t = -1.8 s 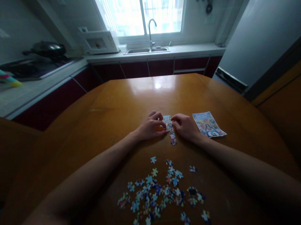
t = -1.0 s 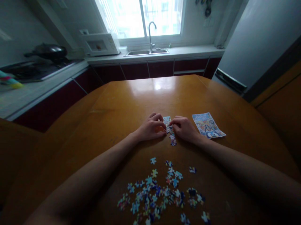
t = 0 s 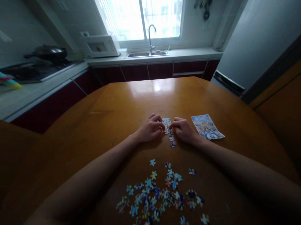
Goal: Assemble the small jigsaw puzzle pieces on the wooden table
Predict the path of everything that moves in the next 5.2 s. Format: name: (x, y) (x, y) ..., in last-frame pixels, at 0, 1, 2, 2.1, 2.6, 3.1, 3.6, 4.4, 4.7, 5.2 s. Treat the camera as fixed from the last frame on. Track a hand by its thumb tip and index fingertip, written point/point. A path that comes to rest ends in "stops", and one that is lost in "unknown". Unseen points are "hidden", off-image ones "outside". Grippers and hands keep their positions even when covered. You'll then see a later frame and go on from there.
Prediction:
left hand: (161, 129)/(165, 131) (161, 128)/(167, 131) (159, 127)/(165, 133) (160, 127)/(166, 133) (161, 128)/(168, 134) (157, 129)/(168, 133) (158, 128)/(167, 134) (156, 124)/(163, 125) (157, 124)/(163, 125) (156, 122)/(160, 124)
right hand: (175, 127)/(169, 131) (173, 131)/(167, 135) (174, 128)/(168, 133) (174, 130)/(168, 134) (175, 125)/(170, 129) (175, 124)/(170, 128) (177, 124)/(170, 127) (177, 123)/(171, 127) (177, 124)/(171, 127) (170, 148)/(171, 151)

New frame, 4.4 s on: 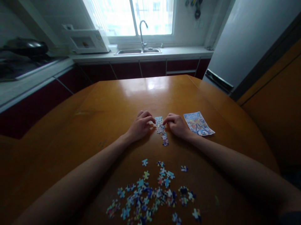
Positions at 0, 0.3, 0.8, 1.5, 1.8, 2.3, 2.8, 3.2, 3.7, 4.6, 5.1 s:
dark and white patterned jigsaw piece: (160, 164) (160, 164) (160, 164) (161, 163) (161, 162) (158, 163) (160, 131) (161, 131) (161, 133) stops
left hand: (148, 124)/(155, 125) (149, 123)/(155, 125) (148, 122)/(153, 123) (149, 122)/(153, 124) (149, 122)/(153, 124) (149, 122)/(153, 124) (156, 126)/(159, 126) (159, 132)/(159, 130) (159, 137)/(160, 134) (159, 136)/(159, 136) (157, 133)/(159, 135)
right hand: (169, 122)/(163, 126) (169, 122)/(163, 126) (163, 148)/(163, 150) (168, 161)/(165, 163) (168, 162)/(164, 160) (164, 163)/(163, 163) (164, 129)/(161, 130) (163, 129)/(160, 130) (164, 126)/(163, 128) (168, 132)/(161, 137) (169, 129)/(163, 133)

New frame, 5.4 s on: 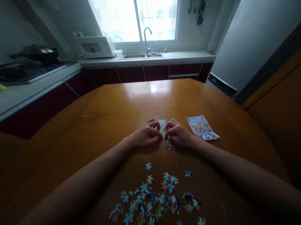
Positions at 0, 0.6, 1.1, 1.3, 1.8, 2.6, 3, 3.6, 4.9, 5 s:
purple and white jigsaw piece: hidden hidden hidden hidden hidden hidden hidden hidden (150, 194) (151, 178)
left hand: (161, 138)/(162, 140) (161, 136)/(163, 139) (161, 135)/(163, 138) (160, 134)/(161, 138) (160, 137)/(163, 139) (159, 132)/(162, 136) (158, 126)/(160, 130) stops
right hand: (171, 134)/(165, 140) (170, 133)/(164, 139) (171, 130)/(166, 135) (171, 129)/(167, 133) (170, 134)/(165, 140) (171, 128)/(167, 132) (172, 127)/(168, 130) (170, 127)/(165, 129) (153, 190)/(153, 193) (156, 175)/(155, 177)

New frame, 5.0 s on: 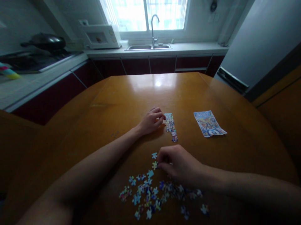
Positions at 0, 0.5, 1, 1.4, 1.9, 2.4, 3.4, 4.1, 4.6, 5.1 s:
purple and white jigsaw piece: (158, 166) (169, 131) stops
left hand: (164, 117)/(165, 121) (163, 117)/(165, 121) (163, 117)/(165, 121) (166, 125)/(168, 126) (168, 136)/(171, 135) (169, 131)/(169, 132) (169, 133)/(169, 134) (169, 133)/(168, 134) (168, 122)/(169, 121) (169, 122)/(171, 113)
right hand: (162, 163)/(161, 165) (171, 132)/(169, 132) (170, 132)/(170, 133) (173, 128)/(171, 130) (175, 125)/(172, 126) stops

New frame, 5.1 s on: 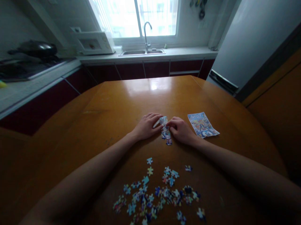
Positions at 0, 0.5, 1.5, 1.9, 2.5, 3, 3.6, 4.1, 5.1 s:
right hand: (171, 127)/(166, 128) (171, 126)/(167, 128) (165, 136)/(166, 129) (165, 135)/(165, 129) (165, 136)/(165, 130) (165, 136)/(165, 130) (165, 136)/(165, 131) (165, 130)/(165, 128) outside

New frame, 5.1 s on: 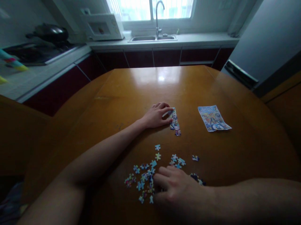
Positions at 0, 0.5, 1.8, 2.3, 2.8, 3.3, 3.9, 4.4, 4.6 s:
dark blue jigsaw piece: hidden (154, 194) (160, 159) (173, 129) (173, 130) (173, 130) (173, 130) hidden hidden
left hand: (172, 120)/(175, 110) (172, 120)/(175, 110) (172, 120)/(175, 110) (172, 120)/(174, 110) (173, 120)/(174, 110) (172, 123)/(175, 116) (174, 133)/(177, 131) (176, 133)/(178, 135) (178, 140)/(178, 142)
right hand: (156, 205)/(161, 201) (154, 206)/(163, 205) (163, 157)/(163, 160) (175, 128)/(174, 130) (177, 124)/(176, 126) (177, 123)/(176, 122) (180, 118)/(178, 119) stops

